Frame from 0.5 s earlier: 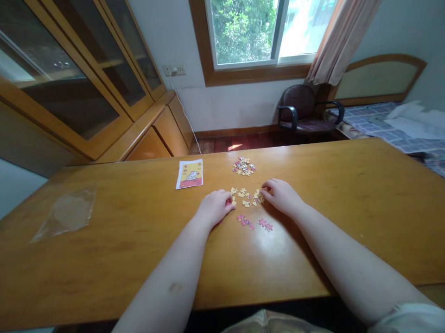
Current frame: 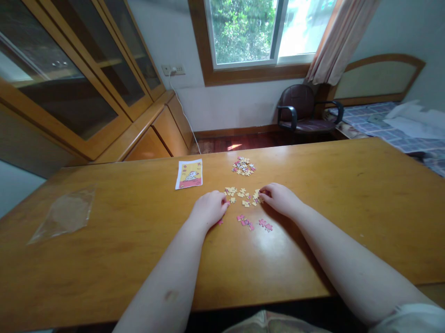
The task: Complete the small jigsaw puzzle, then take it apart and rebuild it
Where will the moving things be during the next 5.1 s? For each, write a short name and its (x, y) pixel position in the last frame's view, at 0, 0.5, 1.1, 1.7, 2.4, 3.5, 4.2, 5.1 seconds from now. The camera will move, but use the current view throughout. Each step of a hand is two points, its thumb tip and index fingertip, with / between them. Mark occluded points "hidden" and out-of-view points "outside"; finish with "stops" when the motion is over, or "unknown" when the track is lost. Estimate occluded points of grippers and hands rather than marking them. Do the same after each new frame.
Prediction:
left hand: (227, 203)/(223, 208) (221, 198)/(223, 202) (218, 199)/(222, 195) (230, 203)/(229, 199) (227, 204)/(236, 203) (225, 204)/(228, 206) (225, 223)/(231, 213) (228, 220)/(228, 218)
right hand: (261, 195)/(261, 196) (258, 198)/(254, 198) (259, 191)/(259, 189) (254, 208)/(255, 208) (250, 216)/(243, 210) (253, 204)/(251, 205) (251, 207)/(249, 208) (255, 208)/(252, 209)

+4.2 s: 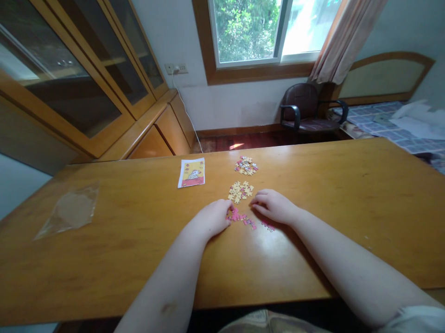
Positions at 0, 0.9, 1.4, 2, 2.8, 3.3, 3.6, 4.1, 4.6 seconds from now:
pink patterned puzzle piece: (252, 224) (252, 224) (247, 225) (232, 228) stops
left hand: (227, 222)/(233, 212) (230, 219)/(230, 217) (240, 227)/(243, 228) (234, 216)/(236, 213) (246, 221)/(250, 217) (244, 228)/(252, 227) (241, 226)/(247, 226) (240, 216)/(248, 213) (237, 214)/(237, 210)
right hand: (253, 206)/(252, 208) (257, 207)/(254, 208) (251, 222)/(249, 220) (254, 215)/(251, 215) (256, 208)/(252, 208) (259, 212)/(251, 215) (252, 218)/(249, 216) (255, 224)/(252, 225) (257, 220)/(258, 218)

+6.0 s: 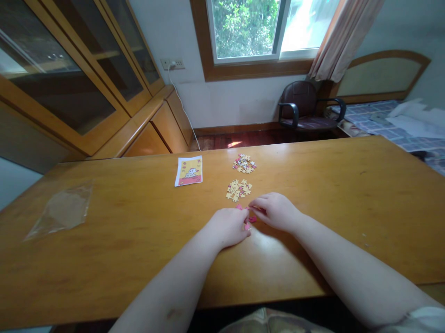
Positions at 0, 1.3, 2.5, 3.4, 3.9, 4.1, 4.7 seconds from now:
pink patterned puzzle piece: (248, 227) (240, 226) (238, 225) (237, 223) (236, 224) stops
left hand: (248, 230)/(245, 224) (241, 228)/(239, 221) (237, 226)/(235, 224) (237, 224)/(235, 222) (236, 226)/(234, 226) (236, 223)/(233, 220) (230, 229)/(225, 225)
right hand: (252, 209)/(252, 211) (254, 204)/(253, 205) (253, 208)/(251, 210) (253, 210)/(251, 211) (252, 210)/(250, 211) (252, 211)/(251, 211) (240, 227)/(239, 224)

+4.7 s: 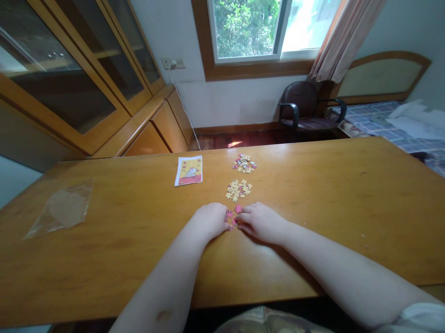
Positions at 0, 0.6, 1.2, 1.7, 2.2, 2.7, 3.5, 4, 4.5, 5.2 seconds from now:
left hand: (229, 228)/(224, 225) (237, 229)/(230, 228) (234, 230)/(227, 226) (239, 229)/(231, 223) (241, 229)/(234, 225) (241, 229)/(234, 225) (242, 224)/(234, 225) (255, 260)/(257, 249) (247, 257)/(245, 242) (248, 258)/(246, 244)
right hand: (239, 226)/(238, 224) (241, 226)/(236, 223) (244, 226)/(243, 225) (249, 226)/(247, 225) (245, 220)/(240, 223) (241, 222)/(238, 224) (244, 216)/(241, 216) (267, 204)/(265, 207) (261, 210)/(253, 214) (265, 206)/(262, 209)

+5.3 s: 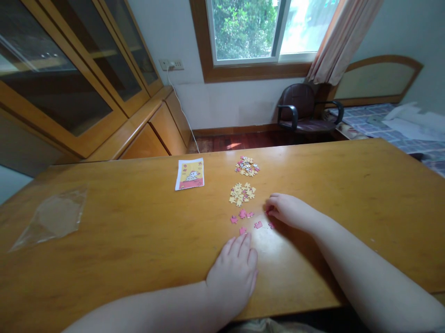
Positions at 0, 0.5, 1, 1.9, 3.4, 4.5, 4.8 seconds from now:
pink puzzle piece: (258, 225) (258, 225) (258, 225) (258, 225) (258, 225) (261, 235) (263, 237)
pink puzzle piece: (271, 225) (270, 223) (262, 216) (241, 226) (239, 229) stops
left hand: (256, 269)/(253, 254) (256, 270)/(252, 256) (253, 267)/(252, 258) (252, 265)/(252, 257) (254, 264)/(250, 260) (233, 221)/(235, 219) (234, 221)/(233, 220)
right hand: (271, 211)/(267, 214) (270, 215)/(267, 215) (262, 215)/(259, 218) (243, 225)/(238, 224) (269, 218)/(267, 218) (259, 234)/(262, 233) (258, 216)/(261, 219)

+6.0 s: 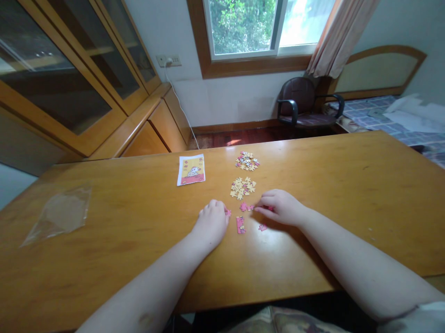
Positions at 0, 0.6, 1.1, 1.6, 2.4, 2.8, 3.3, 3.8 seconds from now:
pink puzzle piece: (228, 214) (243, 214) (246, 216) (261, 221) stops
left hand: (226, 214)/(224, 213) (243, 214)/(238, 215) (245, 217)/(240, 219) (283, 294)/(280, 256) (280, 287)/(277, 247) stops
right hand: (256, 209)/(260, 213) (249, 214)/(250, 213) (247, 216)/(248, 216) (261, 219)/(261, 223) stops

